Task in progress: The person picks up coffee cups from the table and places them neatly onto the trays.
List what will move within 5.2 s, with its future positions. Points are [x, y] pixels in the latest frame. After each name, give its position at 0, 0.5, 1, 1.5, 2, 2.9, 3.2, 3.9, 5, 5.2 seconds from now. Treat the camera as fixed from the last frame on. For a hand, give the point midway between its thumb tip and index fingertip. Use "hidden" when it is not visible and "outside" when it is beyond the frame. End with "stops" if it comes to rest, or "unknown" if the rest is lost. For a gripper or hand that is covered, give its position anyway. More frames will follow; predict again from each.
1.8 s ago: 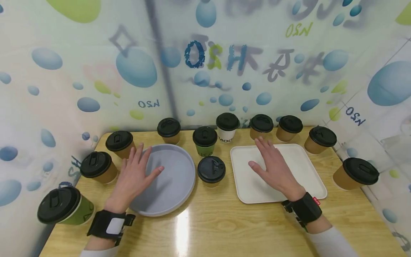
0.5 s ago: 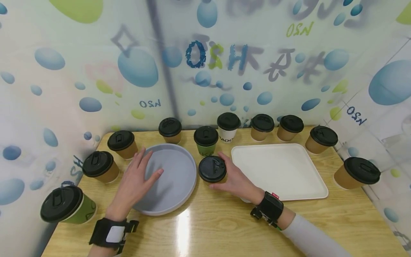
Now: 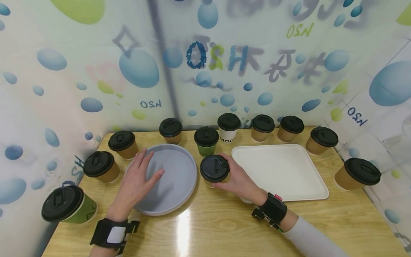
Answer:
brown paper cup with black lid: [215, 171] [229, 165] [246, 158] [248, 152] [267, 148] [299, 145] [300, 146] [303, 145] stops
left hand: [154, 163] [158, 163] [181, 169] [222, 195] [236, 209] [235, 212] stops
right hand: [213, 169] [228, 163] [244, 156] [248, 150] [267, 147] [300, 143] [302, 144] [306, 143] [342, 152] [362, 153]

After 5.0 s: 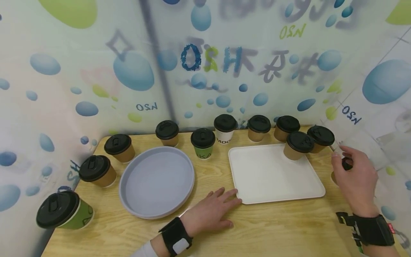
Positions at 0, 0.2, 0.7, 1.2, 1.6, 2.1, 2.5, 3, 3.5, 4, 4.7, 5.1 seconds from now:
brown paper cup with black lid: [344, 168] [344, 168] [344, 168] [349, 171] [350, 172] [351, 161] [321, 152] [286, 147] [273, 148] stops
right hand: [337, 151] [357, 151] [362, 157] [352, 161] [353, 165] [354, 157] [324, 148] [286, 144] [271, 145] [270, 145] [276, 147] [315, 134]

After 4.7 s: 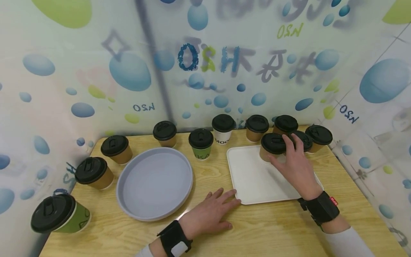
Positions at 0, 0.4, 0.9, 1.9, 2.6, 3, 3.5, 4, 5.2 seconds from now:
brown paper cup with black lid: [318, 138] [318, 138] [318, 138] [318, 138] [318, 138] [326, 138] [342, 135] [335, 134] [247, 154]
right hand: [275, 147] [313, 134] [334, 129] [320, 139] [309, 139] [319, 138] [338, 138] [327, 136] [246, 158]

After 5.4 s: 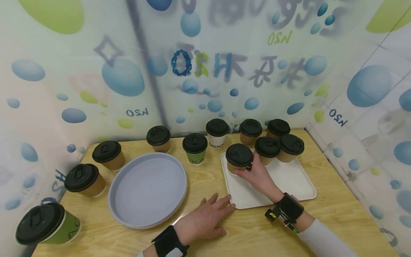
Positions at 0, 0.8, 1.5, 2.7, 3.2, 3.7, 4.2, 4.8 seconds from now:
brown paper cup with black lid: [277, 129] [277, 129] [277, 129] [277, 129] [274, 128] [276, 125] [288, 113] [312, 126]
right hand: [238, 161] [239, 158] [247, 165] [271, 119] [271, 128] [275, 122] [288, 108] [316, 119]

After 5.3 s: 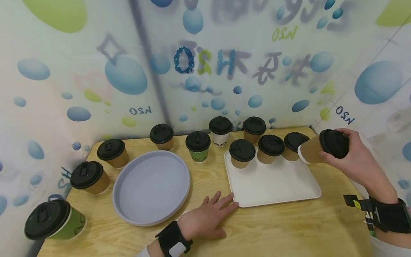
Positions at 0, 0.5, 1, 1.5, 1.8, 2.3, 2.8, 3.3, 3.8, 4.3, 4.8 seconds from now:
brown paper cup with black lid: [324, 146] [311, 166] [306, 170] [304, 169] [304, 172] stops
right hand: [327, 142] [311, 163] [306, 165] [307, 162] [305, 148] [277, 123] [262, 115] [254, 112] [247, 115] [244, 123] [246, 125]

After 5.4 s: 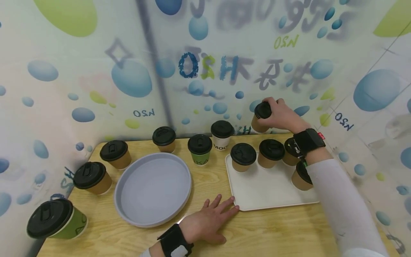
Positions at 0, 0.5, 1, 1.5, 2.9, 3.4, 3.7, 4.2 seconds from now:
brown paper cup with black lid: [262, 116] [277, 121] [292, 146] [287, 167] [279, 177] stops
right hand: [258, 111] [273, 115] [290, 140] [284, 162] [275, 174] [275, 174] [276, 171] [274, 159]

